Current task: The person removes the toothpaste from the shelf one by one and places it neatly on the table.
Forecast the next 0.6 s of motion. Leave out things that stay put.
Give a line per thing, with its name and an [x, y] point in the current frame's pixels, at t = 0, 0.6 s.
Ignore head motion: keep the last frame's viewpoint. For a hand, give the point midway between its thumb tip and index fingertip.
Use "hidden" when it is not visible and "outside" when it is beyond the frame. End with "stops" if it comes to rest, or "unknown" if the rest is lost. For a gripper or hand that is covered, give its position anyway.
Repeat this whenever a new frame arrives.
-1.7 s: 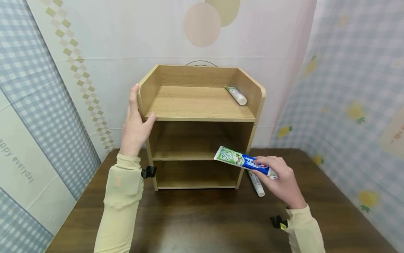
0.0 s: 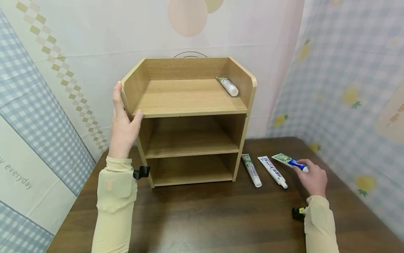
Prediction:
right hand: [298, 164] [297, 173]

